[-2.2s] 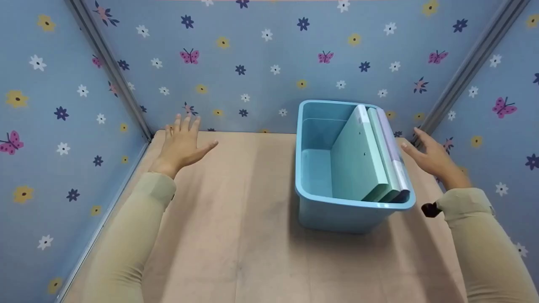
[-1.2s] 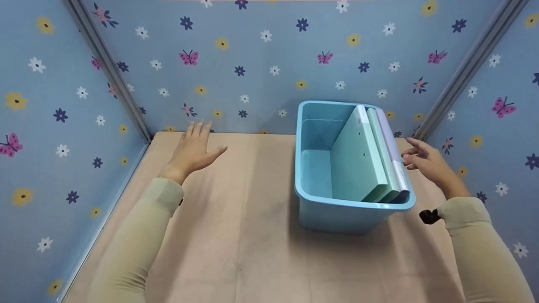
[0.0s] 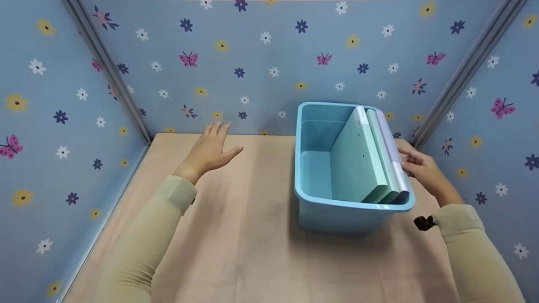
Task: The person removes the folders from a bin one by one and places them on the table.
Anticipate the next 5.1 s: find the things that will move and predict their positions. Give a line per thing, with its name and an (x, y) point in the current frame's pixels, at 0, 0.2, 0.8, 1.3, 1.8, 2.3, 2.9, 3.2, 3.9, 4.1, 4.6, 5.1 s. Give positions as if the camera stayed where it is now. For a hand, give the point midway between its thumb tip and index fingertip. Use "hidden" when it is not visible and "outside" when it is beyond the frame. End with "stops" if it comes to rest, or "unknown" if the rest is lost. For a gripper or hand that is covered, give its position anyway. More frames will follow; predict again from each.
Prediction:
left hand: (230, 131) (234, 129) (249, 125) (261, 122) (273, 122) (289, 122) (312, 126) unknown

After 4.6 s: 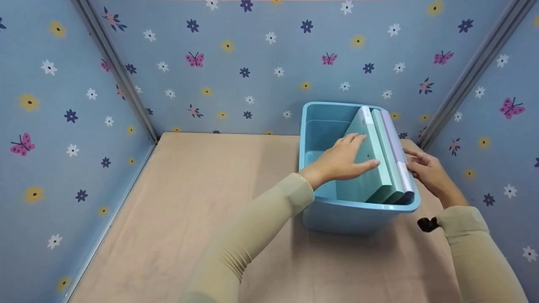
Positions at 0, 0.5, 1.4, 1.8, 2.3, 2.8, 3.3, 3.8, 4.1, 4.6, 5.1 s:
mint green folder: (363, 157) (363, 157) (363, 157) (363, 156) (360, 156) (352, 154) (342, 153) (335, 153) stops
left hand: (365, 145) (375, 149) (378, 155) (380, 157) (377, 159) (364, 156) (351, 148) (339, 143) (330, 140) (323, 136) (322, 137)

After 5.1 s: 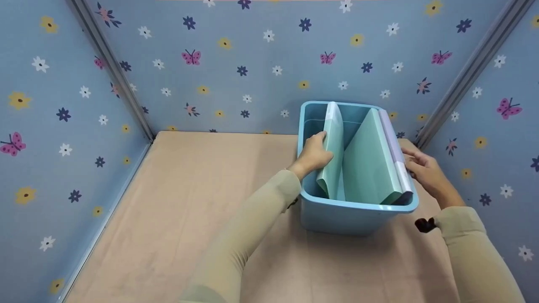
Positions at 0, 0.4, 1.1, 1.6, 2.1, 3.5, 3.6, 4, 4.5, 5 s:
mint green folder: (333, 151) (334, 148) (330, 141) (327, 138) (322, 133) (300, 126) (298, 124) (289, 121) (278, 117) (265, 114)
left hand: (321, 137) (319, 133) (309, 124) (302, 121) (292, 118) (261, 114) (259, 113) (249, 112) (237, 109) (222, 106)

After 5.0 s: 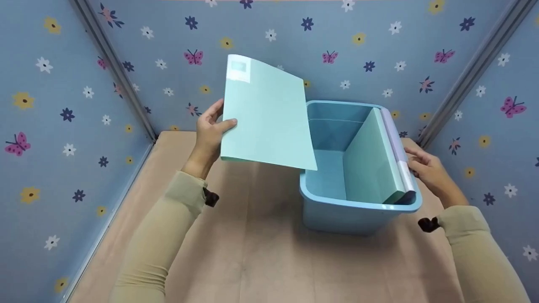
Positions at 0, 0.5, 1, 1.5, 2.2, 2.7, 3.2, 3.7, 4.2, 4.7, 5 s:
mint green folder: (267, 114) (254, 111) (243, 110) (244, 124) (248, 139) (250, 152) (251, 163) (253, 168) (254, 173) (255, 177) (254, 178)
left hand: (225, 105) (210, 104) (200, 105) (203, 117) (211, 133) (216, 144) (219, 153) (221, 157) (222, 163) (220, 175) (219, 180)

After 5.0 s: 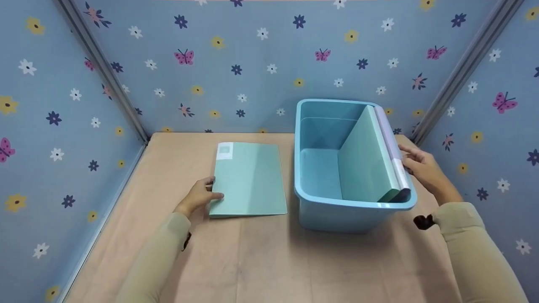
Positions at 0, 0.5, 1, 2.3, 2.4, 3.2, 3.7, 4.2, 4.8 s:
mint green folder: (248, 178) (249, 179) (249, 179) (259, 166) stops
left hand: (214, 182) (213, 194) (214, 199) (224, 185) (224, 184) (224, 179) (231, 177) (239, 172) (258, 160)

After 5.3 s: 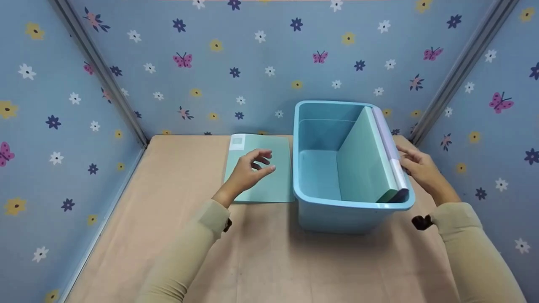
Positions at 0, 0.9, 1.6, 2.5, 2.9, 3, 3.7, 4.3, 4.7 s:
left hand: (268, 156) (295, 145) (320, 147) (354, 157) (363, 157) (365, 157) (372, 154) (376, 157) (378, 156)

